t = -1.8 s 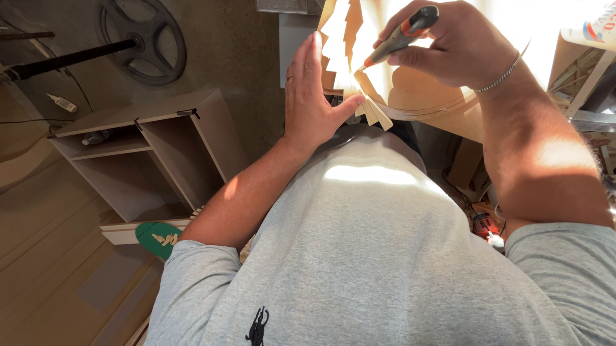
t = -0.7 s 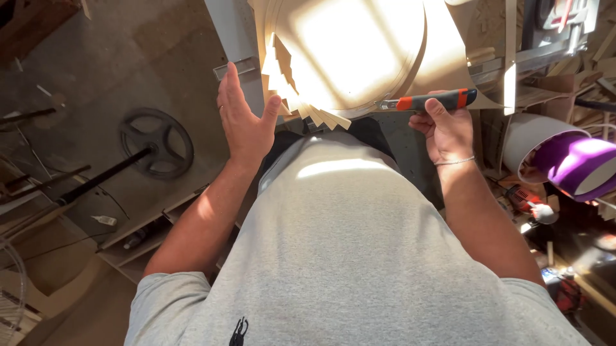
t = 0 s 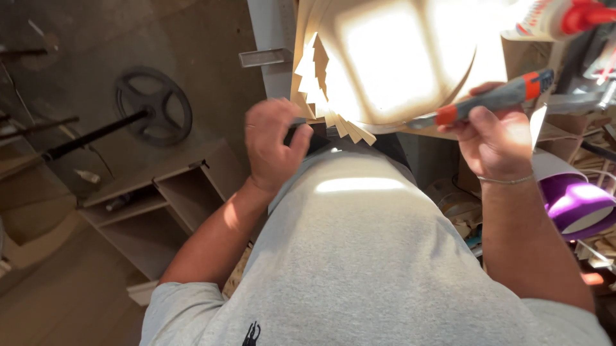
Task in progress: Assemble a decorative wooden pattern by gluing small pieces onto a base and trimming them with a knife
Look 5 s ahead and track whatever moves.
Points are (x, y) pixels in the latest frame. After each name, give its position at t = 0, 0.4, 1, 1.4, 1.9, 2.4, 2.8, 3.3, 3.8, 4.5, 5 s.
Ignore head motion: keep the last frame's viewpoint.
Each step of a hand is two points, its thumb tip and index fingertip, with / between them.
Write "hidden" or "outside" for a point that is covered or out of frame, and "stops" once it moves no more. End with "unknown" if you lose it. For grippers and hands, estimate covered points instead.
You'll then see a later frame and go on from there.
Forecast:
orange and black utility knife: (486, 103) (397, 67) (364, 50) (358, 68) (350, 70) (342, 71) (367, 15) (352, 30) (343, 37) (355, 15) (351, 10)
left hand: (305, 124)/(300, 114) (347, 148)/(350, 131) (347, 141)/(344, 125) (347, 143)/(347, 126) (342, 139)/(339, 119) (340, 137)/(338, 118) (334, 124)/(328, 111) (301, 74)/(288, 54) (302, 75)/(293, 62) stops
right hand: (475, 110)/(473, 93) (379, 94)/(375, 71) (348, 75)/(345, 73) (347, 91)/(343, 91) (339, 91)/(337, 91) (334, 94)/(334, 92) (340, 39)/(345, 19) (329, 54)/(333, 38) (324, 57)/(325, 45) (332, 33)/(330, 29) (330, 16)/(328, 21)

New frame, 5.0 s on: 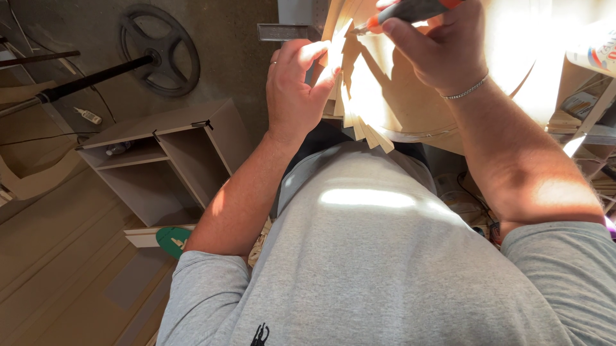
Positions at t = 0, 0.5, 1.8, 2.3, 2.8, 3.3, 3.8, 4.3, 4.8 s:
orange and black utility knife: (409, 11) hidden (542, 135) (428, 290) (471, 308) (506, 151) (513, 139) hidden hidden
left hand: (331, 72)/(326, 54) (331, 72)/(329, 51) (375, 142)/(372, 124) (441, 207)/(445, 188) (421, 184)/(407, 192) (334, 187)/(353, 200) (313, 201)/(331, 212) (307, 151)/(314, 163) (235, 125)/(232, 149)

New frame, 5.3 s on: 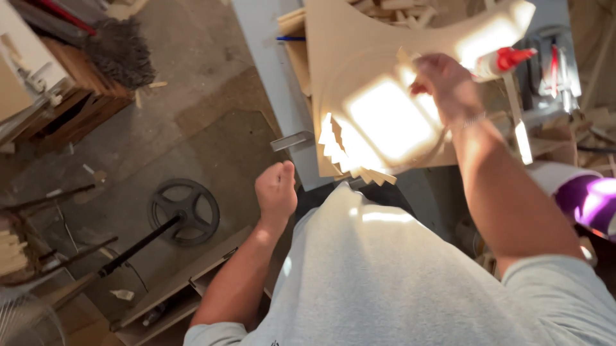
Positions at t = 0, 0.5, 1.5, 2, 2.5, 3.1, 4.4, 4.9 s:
small wooden wedge: (405, 65) (402, 174) (326, 140) (282, 98) stops
small wooden wedge: hidden hidden hidden hidden outside (408, 90) (451, 194) (429, 181)
left hand: (286, 163)/(288, 188) (388, 156)/(375, 174) (327, 143)/(334, 146) (272, 112)/(273, 119) (305, 102)/(300, 96) (270, 116)/(272, 108) (441, 187)/(458, 180) (416, 181)/(420, 176)
right hand: (424, 64)/(417, 60) (428, 176)/(425, 173) (394, 127)/(390, 119) (398, 12)/(410, 4) (397, 3)/(413, 2) (424, 90)/(416, 85) (449, 183)/(429, 161) (449, 175)/(429, 175)

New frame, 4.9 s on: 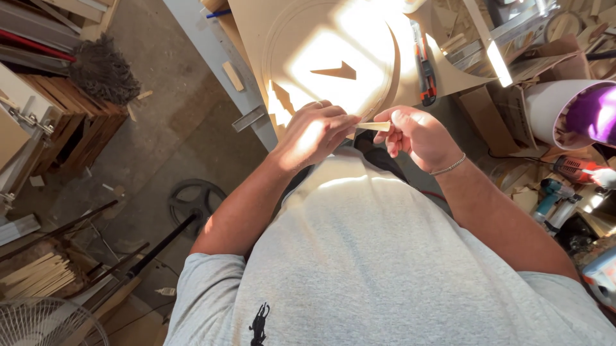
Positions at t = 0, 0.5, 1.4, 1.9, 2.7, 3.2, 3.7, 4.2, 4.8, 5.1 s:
small wooden wedge: (373, 126) (363, 118) (356, 124) (350, 127) (350, 126) (347, 121) (339, 132) stops
left hand: (354, 128)/(359, 122) (345, 119)/(352, 109) (303, 121)/(298, 118) (324, 133)/(318, 125) (335, 136)/(332, 125) (324, 155)/(325, 157) (335, 139)/(335, 133) (339, 131)/(339, 135) stops
right hand: (396, 115)/(379, 120) (376, 123)/(376, 109) (370, 123)/(374, 122) (363, 127)/(368, 125) (362, 126)/(367, 124) (351, 121)/(354, 113) (336, 126)/(347, 121) stops

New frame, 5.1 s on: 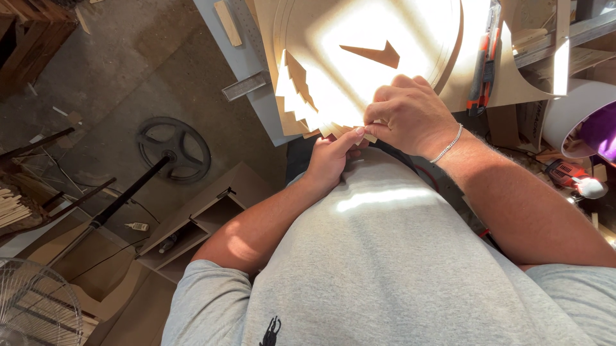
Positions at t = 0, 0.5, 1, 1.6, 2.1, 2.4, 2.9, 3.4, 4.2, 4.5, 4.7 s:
left hand: (365, 129)/(360, 131) (363, 130)/(359, 131) (364, 131)/(358, 132) (363, 133)/(359, 134) (342, 137)/(345, 138) (344, 136)/(345, 139) (341, 138)/(342, 145) (328, 151)/(313, 131) (312, 136)/(305, 119) stops
right hand: (366, 128)/(372, 125) (366, 128)/(372, 126) (367, 128)/(371, 129) (368, 128)/(371, 124) (347, 124)/(345, 125) (347, 123)/(343, 127) (348, 126)/(343, 120) (342, 157)/(349, 122) (334, 140)/(337, 125) (327, 143)/(334, 123) (321, 134)/(329, 116)

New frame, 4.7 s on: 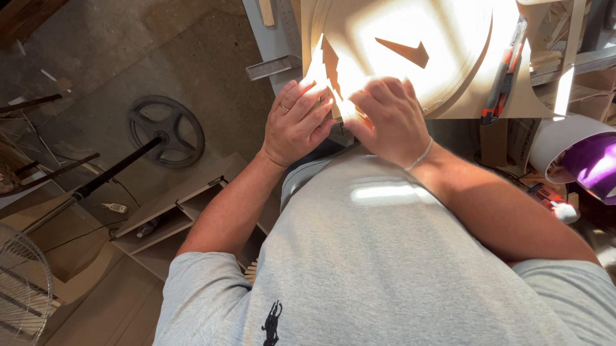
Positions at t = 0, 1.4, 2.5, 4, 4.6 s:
left hand: (338, 120)/(332, 102) (321, 104)/(320, 98) (304, 91)/(318, 89) (307, 78)/(303, 59) (328, 78)/(308, 40)
right hand: (345, 119)/(355, 102) (340, 106)/(348, 94) (333, 96)/(340, 79) (355, 75)/(364, 78) (335, 99)/(351, 94)

